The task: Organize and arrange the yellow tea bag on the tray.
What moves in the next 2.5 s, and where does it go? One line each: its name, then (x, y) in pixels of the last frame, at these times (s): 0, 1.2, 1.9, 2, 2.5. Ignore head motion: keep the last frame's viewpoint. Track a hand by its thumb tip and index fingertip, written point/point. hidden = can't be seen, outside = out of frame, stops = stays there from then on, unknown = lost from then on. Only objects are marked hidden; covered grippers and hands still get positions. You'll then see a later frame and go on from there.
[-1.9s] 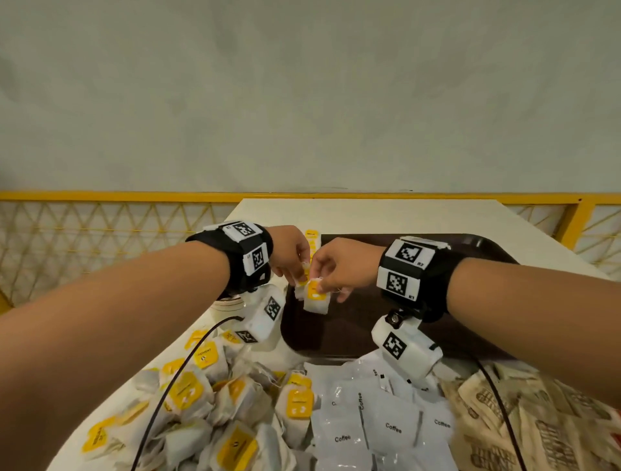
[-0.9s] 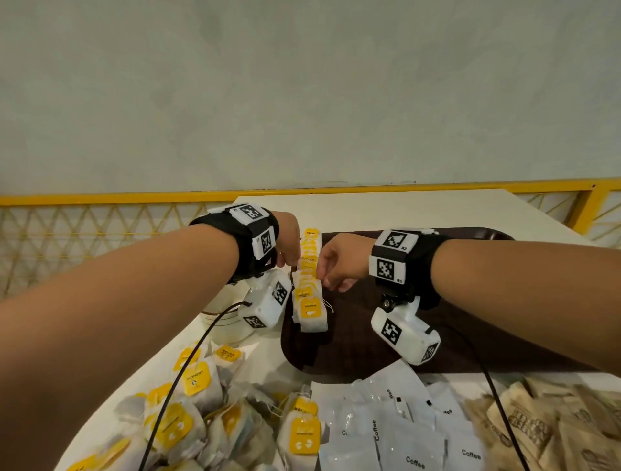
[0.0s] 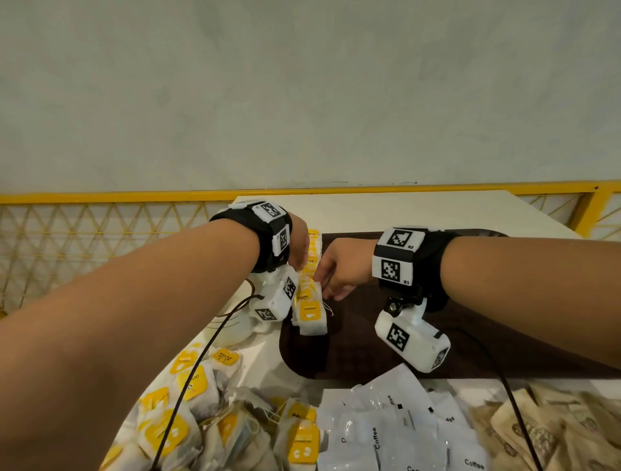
left hand: (301, 263)/(298, 263) (300, 290)/(298, 282) (298, 293)/(299, 287) (296, 293)/(299, 287) (307, 309)/(294, 299)
right hand: (330, 293)/(315, 286) (318, 285)/(321, 276) (318, 321)/(315, 303) (315, 317)/(314, 302) (347, 331)/(321, 335)

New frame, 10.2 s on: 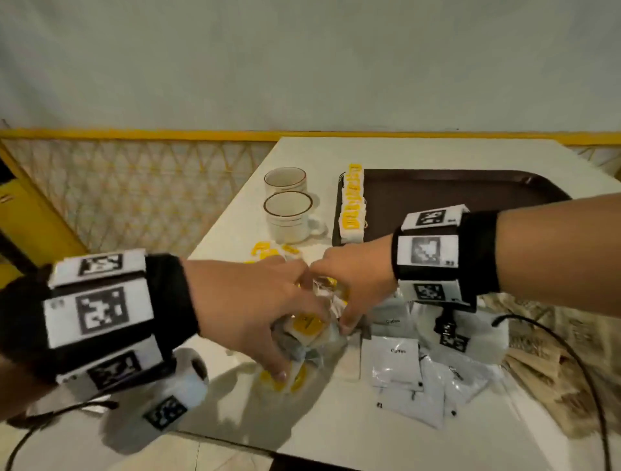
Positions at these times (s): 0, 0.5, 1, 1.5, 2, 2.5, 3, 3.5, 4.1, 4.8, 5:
bunch of yellow-tagged tea bags: (325, 291) (334, 274) (345, 253) (432, 188) (476, 186) (479, 170) (521, 163) (496, 162) (479, 163) (487, 184) (488, 184)
folded yellow-tagged tea bag: hidden hidden hidden hidden (568, 150) (573, 219) stops
left hand: (290, 379)/(343, 322) (306, 340)/(309, 325) (313, 262)/(305, 252) (428, 175)/(423, 167) (459, 145)/(464, 144) (429, 155)/(430, 138) (408, 160)/(443, 172) (485, 127)/(489, 118) (420, 124)/(436, 128) (462, 148)/(470, 154) (459, 153)/(470, 156)
right hand: (335, 334)/(313, 285) (336, 290)/(312, 260) (339, 266)/(343, 261) (486, 134)/(413, 164) (490, 155)/(452, 154) (487, 141)/(481, 137) (511, 140)/(497, 128) (483, 143)/(446, 159) (493, 153)/(472, 150) (475, 158)/(465, 132) (475, 157)/(463, 151)

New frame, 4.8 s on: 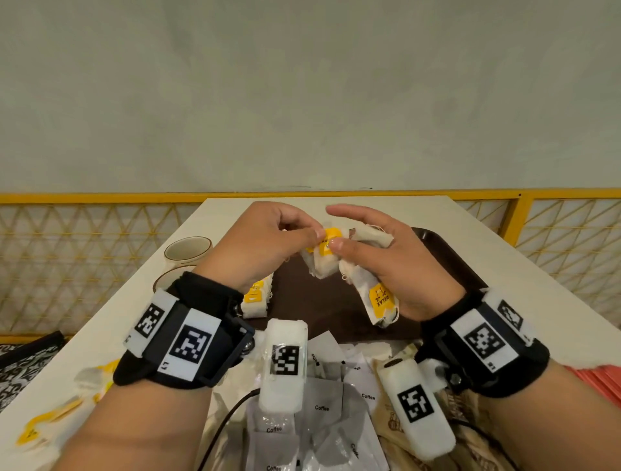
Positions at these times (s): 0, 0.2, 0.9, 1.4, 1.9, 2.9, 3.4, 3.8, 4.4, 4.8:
bunch of yellow-tagged tea bags: (349, 262) (349, 263) (342, 272) (346, 272) (358, 273) (350, 273) (342, 265) (342, 247) (347, 248) (353, 251)
left hand: (325, 229)/(330, 236) (323, 234)/(330, 238) (311, 249)/(320, 217) (331, 255)/(336, 230) (354, 247)/(360, 254) (342, 278)/(335, 281) (330, 248)/(332, 253) (317, 247)/(320, 231) (325, 236)/(339, 232) (322, 244)/(348, 246)
right hand: (333, 240)/(326, 215) (333, 240)/(324, 233) (335, 271)/(329, 262) (338, 254)/(333, 245) (346, 249)/(346, 249) (352, 250)/(343, 229) (349, 265)/(344, 264) (343, 239)/(343, 237) (342, 239)/(347, 243) (355, 222)/(351, 235)

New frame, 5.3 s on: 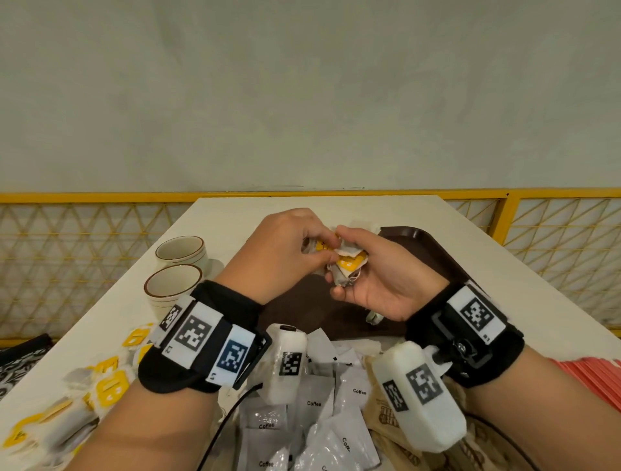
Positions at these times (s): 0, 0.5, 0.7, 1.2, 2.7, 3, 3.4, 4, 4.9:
bunch of yellow-tagged tea bags: (343, 260) (327, 250) (328, 253) (340, 249) (332, 252) (319, 241) (313, 247) (335, 244) (338, 263)
yellow-tagged tea bag: hidden hidden hidden hidden (358, 273) (369, 267) (384, 260) (399, 271) (382, 257)
left hand: (338, 253)/(343, 242) (310, 239)/(309, 245) (318, 245)/(319, 250) (311, 237)/(307, 220) (326, 232)/(326, 236) (311, 220)/(314, 228) (311, 230)/(311, 238) (313, 233)/(317, 228) (355, 253)/(351, 262)
right hand: (335, 228)/(321, 246) (345, 218)/(349, 223) (329, 244)/(330, 241) (349, 240)/(357, 239) (334, 214)/(330, 246) (339, 220)/(337, 242) (352, 220)/(342, 222) (347, 233)/(350, 234) (372, 240)/(351, 219)

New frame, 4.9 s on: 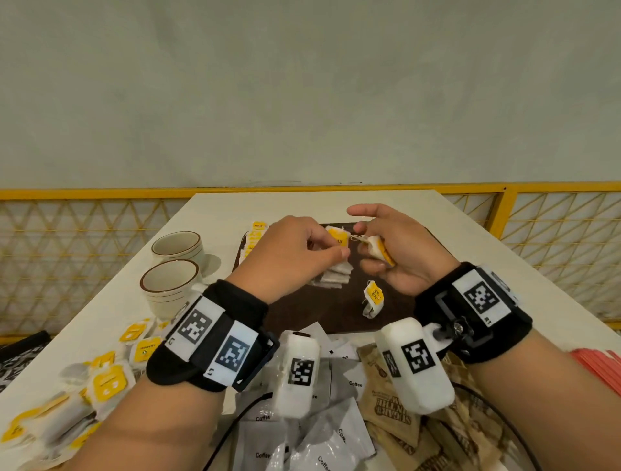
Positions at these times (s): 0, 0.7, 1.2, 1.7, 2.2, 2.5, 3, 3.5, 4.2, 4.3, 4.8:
bunch of yellow-tagged tea bags: (334, 257) (307, 242) (291, 245) (304, 257) (313, 255) (246, 206) (214, 200) (194, 198) (193, 203) (194, 203) (220, 205)
yellow-tagged tea bag: (378, 251) (369, 256) (350, 250) (340, 270) (338, 258) (385, 270) (388, 300) (258, 292) (251, 308) stops
folded yellow-tagged tea bag: (373, 298) (373, 298) (373, 298) (373, 298) (373, 298) (373, 298) (370, 303) (266, 301) hidden hidden hidden
left hand: (351, 246)/(347, 256) (304, 233)/(304, 241) (292, 232)/(292, 238) (314, 250)/(312, 254) (325, 246)/(327, 249) (258, 194)/(258, 198) (225, 184)/(225, 186) (204, 180)/(204, 185) (204, 185)/(202, 191) (206, 185)/(205, 192) (231, 194)/(230, 192)
right hand: (368, 234)/(348, 213) (352, 222)/(339, 236) (340, 245)/(334, 228) (341, 263)/(326, 235) (336, 255)/(339, 241) (383, 264)/(374, 257) (386, 294)/(371, 290) (262, 290)/(259, 280) (267, 315)/(261, 295) (266, 313)/(261, 291) (280, 272)/(275, 258)

